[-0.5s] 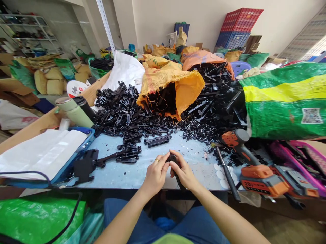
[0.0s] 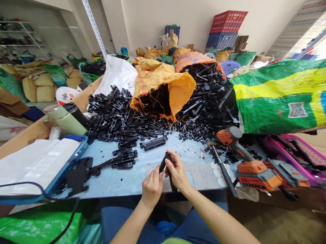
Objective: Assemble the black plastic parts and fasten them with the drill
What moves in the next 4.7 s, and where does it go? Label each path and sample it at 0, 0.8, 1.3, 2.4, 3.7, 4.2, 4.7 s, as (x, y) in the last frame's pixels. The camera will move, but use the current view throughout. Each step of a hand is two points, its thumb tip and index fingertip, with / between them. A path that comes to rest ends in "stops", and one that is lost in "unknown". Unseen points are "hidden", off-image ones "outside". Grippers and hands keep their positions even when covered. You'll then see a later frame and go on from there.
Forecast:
black plastic flat housing: (171, 171) (168, 174) (165, 172) (167, 170) (164, 172) (163, 171) (154, 179)
short black plastic link: (162, 166) (161, 189) (159, 188) (162, 184) (158, 182) (158, 183) (153, 186)
long black plastic forked arm: hidden hidden (177, 161) (181, 174) (185, 176) (180, 176) (191, 178)
left hand: (161, 172)/(161, 165) (161, 174)/(167, 169) (166, 156)/(165, 155) (179, 166)/(175, 152) (152, 168)/(151, 169) (151, 170)/(150, 167) (160, 183)/(158, 189)
right hand: (167, 160)/(167, 151) (189, 107)/(187, 109) (181, 170)/(180, 174) (183, 178)/(184, 174) (179, 163)/(177, 164) (178, 173)/(177, 172) (154, 177)/(148, 168)

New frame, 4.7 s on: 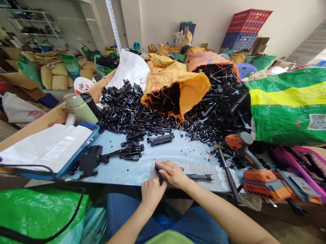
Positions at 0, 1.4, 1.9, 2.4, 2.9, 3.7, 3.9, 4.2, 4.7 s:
black plastic flat housing: (160, 174) (178, 176) (159, 144) stops
long black plastic forked arm: (198, 177) (187, 173) hidden hidden hidden hidden hidden hidden hidden
black plastic flat housing: hidden hidden hidden (178, 161) (178, 162) (175, 163) (174, 162) (181, 173) (173, 167)
short black plastic link: hidden hidden hidden hidden (161, 159) (170, 159) (170, 159) (169, 168) (168, 183)
left hand: (165, 178)/(163, 183) (174, 185)/(176, 161) (154, 132)/(150, 125) (126, 113)/(125, 113) (160, 162)/(163, 157) (169, 163)/(170, 153) (168, 163)/(171, 155) (172, 172)/(180, 164) (166, 168)/(172, 164)
right hand: (161, 171)/(155, 162) (170, 153)/(164, 151) (165, 113)/(165, 110) (188, 155)/(183, 152) (171, 153)/(171, 147) (176, 164)/(174, 151) (174, 165)/(171, 152) (194, 126)/(193, 122) (205, 110)/(202, 109)

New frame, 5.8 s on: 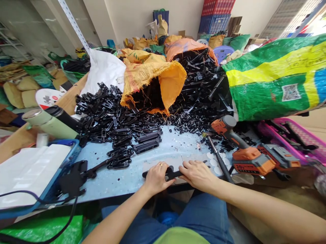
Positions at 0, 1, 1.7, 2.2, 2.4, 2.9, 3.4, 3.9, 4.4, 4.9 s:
black plastic flat housing: (158, 172) (164, 167) (165, 168) (169, 166) (162, 168) (163, 169) (176, 211) (148, 152) (144, 152) (144, 152)
short black plastic link: hidden (160, 178) (158, 180) (164, 185) hidden hidden hidden hidden hidden hidden
long black plastic forked arm: (181, 173) (185, 173) (185, 173) (177, 172) (184, 169) (180, 172) (181, 224) hidden hidden hidden
black plastic flat housing: hidden hidden hidden hidden hidden hidden hidden hidden (143, 115) (164, 152)
left hand: (175, 179)/(169, 170) (155, 149)/(155, 150) (153, 166)/(151, 164) (168, 176)/(169, 165) (178, 177)/(175, 163) (176, 177)/(174, 164) (153, 212)/(172, 197) (151, 159)/(153, 151) (97, 165)/(102, 159) (111, 158)/(113, 154)
right hand: (180, 177)/(183, 173) (181, 133)/(180, 135) (179, 161)/(178, 161) (181, 166)/(174, 164) (181, 170)/(175, 165) (182, 175)/(180, 165) (176, 179)/(165, 181) (135, 118)/(136, 114) (142, 119)/(141, 118) (163, 154)/(161, 149)

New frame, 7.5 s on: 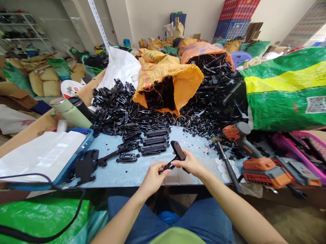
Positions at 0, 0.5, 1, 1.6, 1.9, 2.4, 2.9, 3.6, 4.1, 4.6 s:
black plastic flat housing: (180, 156) (179, 161) (180, 162) (171, 156) (171, 158) (173, 167) (169, 167) (159, 168) (159, 169) (174, 168)
short black plastic link: (168, 165) (164, 158) (163, 157) (165, 153) (165, 155) (165, 168) (164, 182) hidden hidden (167, 180)
long black plastic forked arm: hidden hidden hidden hidden hidden hidden (191, 146) (190, 172) (188, 171) (197, 173)
left hand: (170, 170)/(171, 167) (166, 160)/(167, 150) (165, 159)/(167, 150) (165, 159)/(164, 148) (164, 159)/(165, 150) (169, 169)/(175, 161) (171, 157)/(172, 146) (178, 174)/(176, 165) (176, 177)/(173, 167) (187, 158)/(186, 149)
right hand: (172, 163)/(174, 154) (178, 156)/(173, 145) (178, 157)/(172, 146) (173, 162)/(171, 147) (171, 165)/(169, 151) (190, 111)/(191, 109) (209, 139)/(202, 139) (186, 178)/(189, 174) (185, 173)/(185, 169) (192, 177)/(192, 173)

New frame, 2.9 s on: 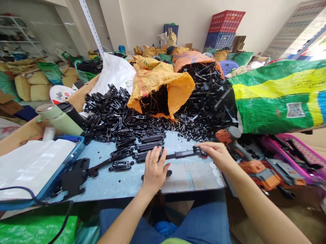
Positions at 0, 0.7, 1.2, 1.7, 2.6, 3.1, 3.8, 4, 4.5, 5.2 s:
black plastic flat housing: (164, 174) (154, 176) (154, 176) (170, 175) (167, 175) (168, 177) (166, 179) (165, 178) (171, 229) (156, 168)
long black plastic forked arm: (184, 154) (185, 180) (182, 179) (191, 180) (188, 183) (188, 183) (189, 182) (183, 183) (184, 241) hidden
left hand: (166, 164)/(167, 153) (173, 182)/(172, 171) (172, 184)/(169, 173) (182, 164)/(181, 155) (147, 172)/(151, 172) (154, 175)/(157, 171) (180, 186)/(178, 173) (180, 188)/(177, 174) (164, 215)/(168, 220) (158, 174)/(160, 164)
right hand: (203, 145)/(196, 144) (181, 185)/(184, 181) (180, 180)/(181, 176) (187, 184)/(187, 179) (189, 151)/(188, 150) (184, 171)/(182, 170) (185, 187)/(180, 174) (186, 187)/(180, 176) (199, 226)/(189, 215) (157, 125)/(157, 126)

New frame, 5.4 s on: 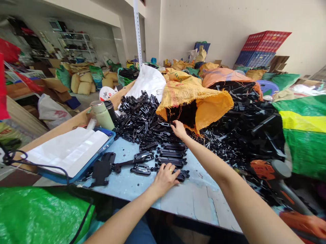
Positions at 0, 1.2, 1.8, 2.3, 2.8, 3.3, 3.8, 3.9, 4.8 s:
black plastic flat housing: hidden (195, 198) (197, 184) (189, 189) (177, 213) (189, 199) (182, 195) stops
short black plastic link: hidden hidden (186, 186) (179, 183) hidden hidden hidden hidden hidden
long black plastic forked arm: (124, 164) (124, 164) (124, 164) (124, 164) (121, 167) (198, 187) (204, 213) (204, 212) (205, 208)
left hand: (180, 184)/(181, 171) (139, 138)/(136, 139) (189, 189)/(190, 177) (180, 189)/(178, 177) (177, 206)/(178, 203) (187, 200)/(192, 195) (204, 224)/(199, 199) (202, 219)/(199, 200) (204, 215)/(200, 199)
right hand: (172, 126)/(173, 123) (202, 207)/(196, 190) (199, 191)/(192, 174) (189, 194)/(186, 176) (125, 162)/(125, 161) (204, 193)/(203, 188) (213, 219)/(213, 215) (215, 216)/(213, 213) (214, 212)/(212, 208)

